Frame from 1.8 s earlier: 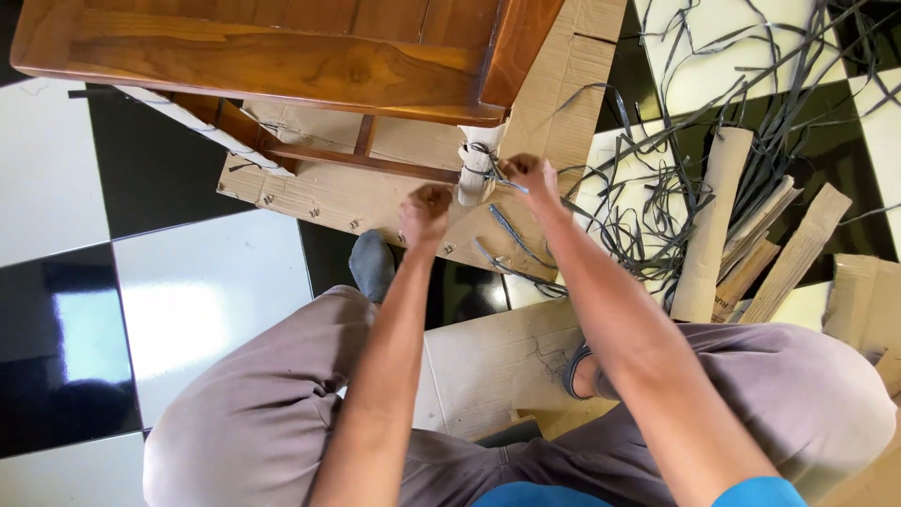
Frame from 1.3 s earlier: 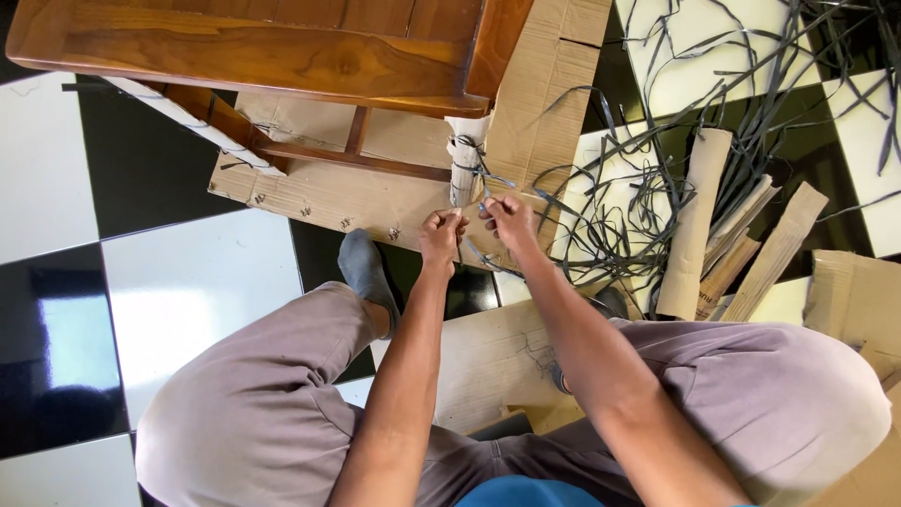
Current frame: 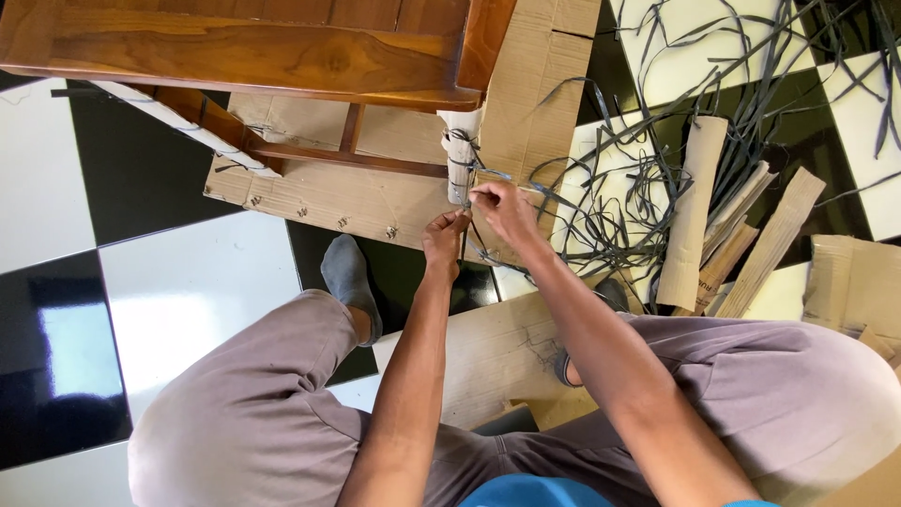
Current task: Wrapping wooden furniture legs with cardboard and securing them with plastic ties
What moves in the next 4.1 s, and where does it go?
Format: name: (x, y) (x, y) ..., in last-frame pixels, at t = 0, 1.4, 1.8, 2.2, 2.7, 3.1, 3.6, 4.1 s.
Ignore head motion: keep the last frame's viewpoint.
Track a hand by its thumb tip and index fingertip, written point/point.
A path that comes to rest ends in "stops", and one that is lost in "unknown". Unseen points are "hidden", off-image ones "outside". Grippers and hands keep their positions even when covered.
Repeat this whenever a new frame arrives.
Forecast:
left hand: (469, 212)/(467, 215) (439, 201)/(455, 200) (428, 197)/(459, 199) (472, 211)/(467, 205) (458, 210)/(451, 216) (455, 214)/(454, 226) (443, 202)/(442, 210) (451, 216)/(452, 228)
right hand: (474, 201)/(471, 197) (466, 208)/(464, 208) (470, 204)/(471, 208) (470, 207)/(469, 205) (479, 199)/(481, 197) (481, 195)/(483, 201) (490, 180)/(493, 189) (491, 189)/(495, 195)

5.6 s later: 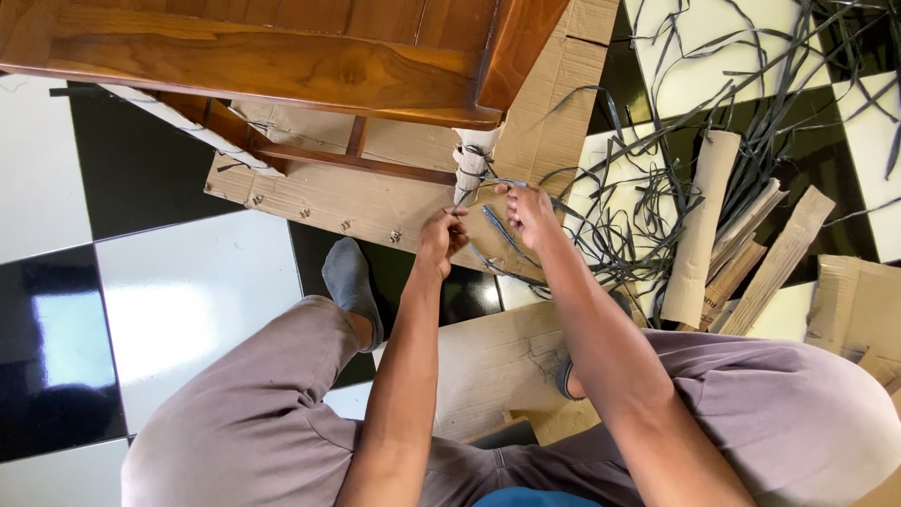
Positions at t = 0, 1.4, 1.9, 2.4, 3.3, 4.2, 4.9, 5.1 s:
left hand: (454, 219)/(464, 211) (473, 241)/(481, 226) (467, 235)/(476, 218) (457, 212)/(463, 215) (470, 215)/(472, 216) (473, 217)/(471, 207) stops
right hand: (511, 191)/(502, 191) (480, 214)/(479, 211) stops

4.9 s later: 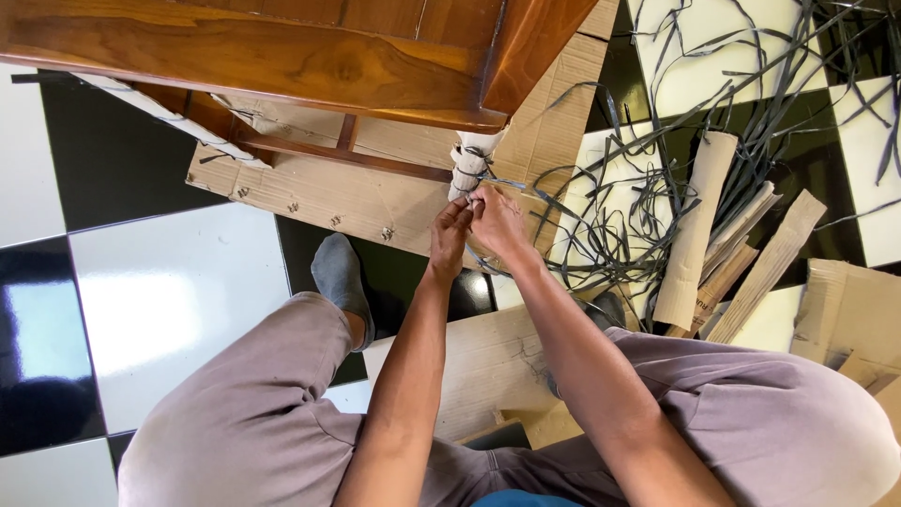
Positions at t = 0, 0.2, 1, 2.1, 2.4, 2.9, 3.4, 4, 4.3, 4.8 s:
black plastic tie: (470, 180) (470, 180) (469, 180) (467, 151) stops
black plastic tie: hidden hidden hidden hidden hidden hidden hidden (607, 213) (639, 183) (663, 160)
left hand: (475, 208)/(478, 195) (473, 209)/(476, 200) (462, 201)/(467, 204) (472, 230)/(471, 231) (475, 238)/(474, 239) (483, 248)/(482, 246) (481, 255)/(480, 251) (477, 261)/(476, 259) (477, 262)/(477, 261) (487, 254)/(487, 250)
right hand: (478, 205)/(473, 201) (478, 206)/(474, 202) (478, 189)/(475, 189) (452, 234)/(452, 238) (485, 243)/(483, 244) (554, 243)/(554, 234) (574, 236)/(571, 234) (604, 210)/(605, 210) (646, 181)/(651, 177) (669, 160)/(675, 151)

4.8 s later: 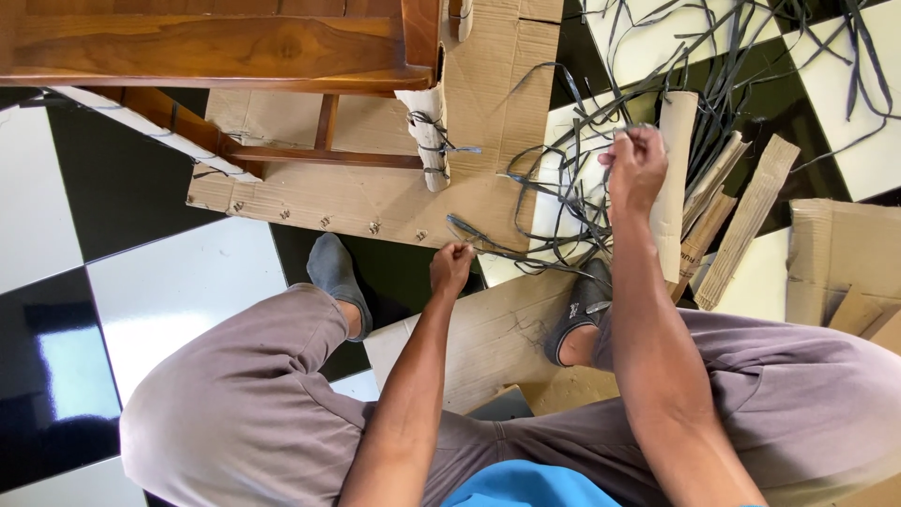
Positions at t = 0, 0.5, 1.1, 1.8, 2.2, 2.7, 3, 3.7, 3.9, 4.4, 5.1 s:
black plastic tie: (614, 138) (540, 203) (548, 205) (465, 158) (450, 184) (447, 180) (455, 190) (451, 193) (448, 198) stops
left hand: (471, 250)/(471, 247) (528, 223)/(527, 203) (506, 254)/(506, 246) (422, 189)/(419, 178) (415, 174)/(415, 170) (418, 171)/(418, 178) (422, 180)/(420, 185) (442, 213)/(441, 216) (447, 224)/(445, 222) (450, 224)/(447, 224) (453, 229)/(453, 226)
right hand: (620, 137)/(624, 128) (550, 214)/(549, 214) (567, 162)/(571, 163) (497, 167)/(495, 165) (471, 171)/(492, 155) (501, 184)/(485, 179) (487, 195)/(493, 199) (456, 212)/(457, 210) (450, 227)/(447, 222) (443, 255)/(441, 253) (443, 218)/(442, 209)

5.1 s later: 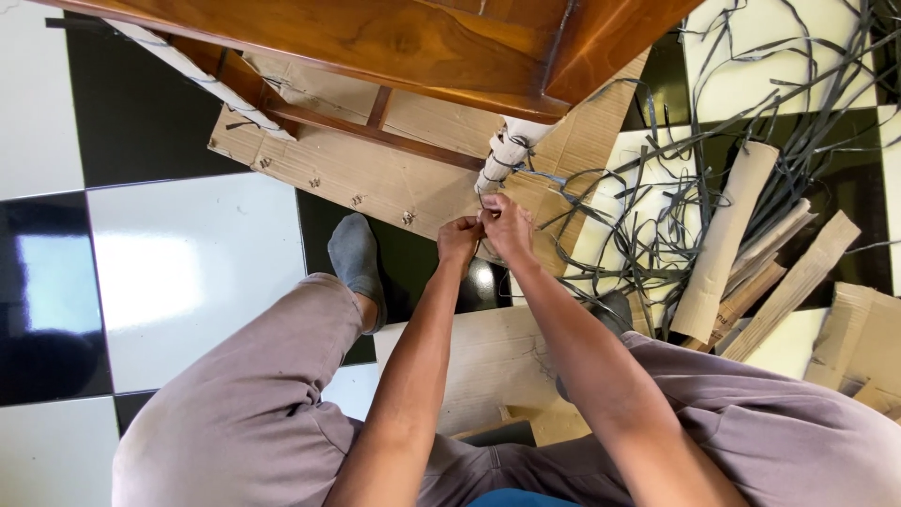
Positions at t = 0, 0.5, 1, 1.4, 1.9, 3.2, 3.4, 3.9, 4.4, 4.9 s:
left hand: (484, 225)/(484, 223) (482, 228)/(481, 223) (475, 207)/(477, 212) (470, 208)/(480, 209) (472, 226)/(477, 212) (454, 203)/(454, 212) (457, 216)/(458, 222) (484, 224)/(487, 222) (478, 197)/(483, 201) (488, 199)/(484, 201)
right hand: (482, 215)/(482, 204) (493, 220)/(482, 205) (489, 216)/(485, 215) (488, 214)/(490, 215) (489, 225)/(481, 220) (516, 211)/(515, 206) (521, 195)/(513, 202) (492, 214)/(491, 201) (490, 211)/(488, 208) (490, 210)/(487, 208)

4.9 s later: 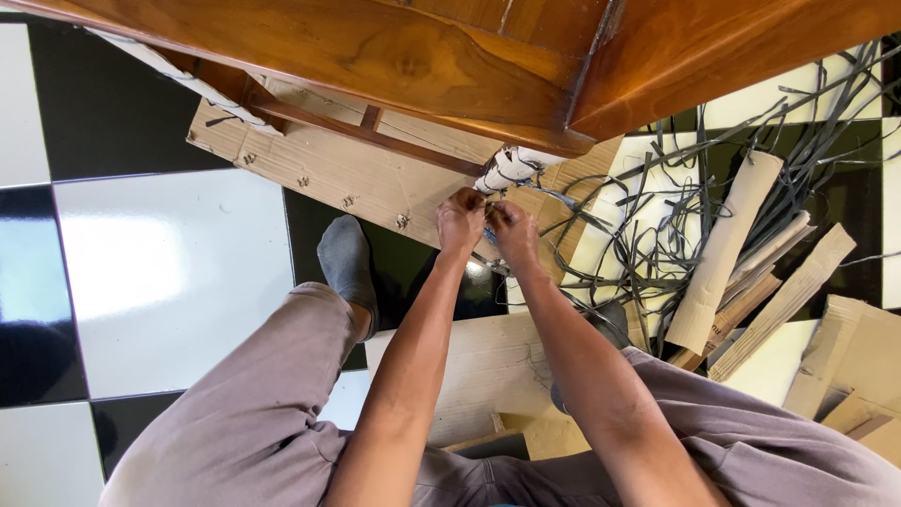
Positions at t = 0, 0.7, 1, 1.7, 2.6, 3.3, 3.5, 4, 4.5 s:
black plastic tie: (489, 197) (488, 198) (485, 201) (483, 200) (481, 199) (498, 178) stops
black plastic strip with a wide end: (502, 250) (502, 250) (502, 250) (502, 250) (502, 250) (502, 250) (502, 250) (532, 267) (580, 226)
left hand: (489, 201)/(485, 203) (478, 208)/(481, 203) (478, 217)/(481, 206) (478, 213)/(481, 213) (468, 201)/(471, 203) (464, 199)/(464, 202) (463, 206)/(465, 208) (466, 223)/(469, 225) (460, 211)/(459, 212)
right hand: (491, 214)/(488, 211) (494, 210)/(485, 202) (493, 215)/(484, 208) (492, 218)/(483, 210) (491, 204)/(487, 201) (471, 221)/(466, 222) (479, 233)/(477, 234) (516, 274)/(515, 268) (580, 268)/(602, 272)

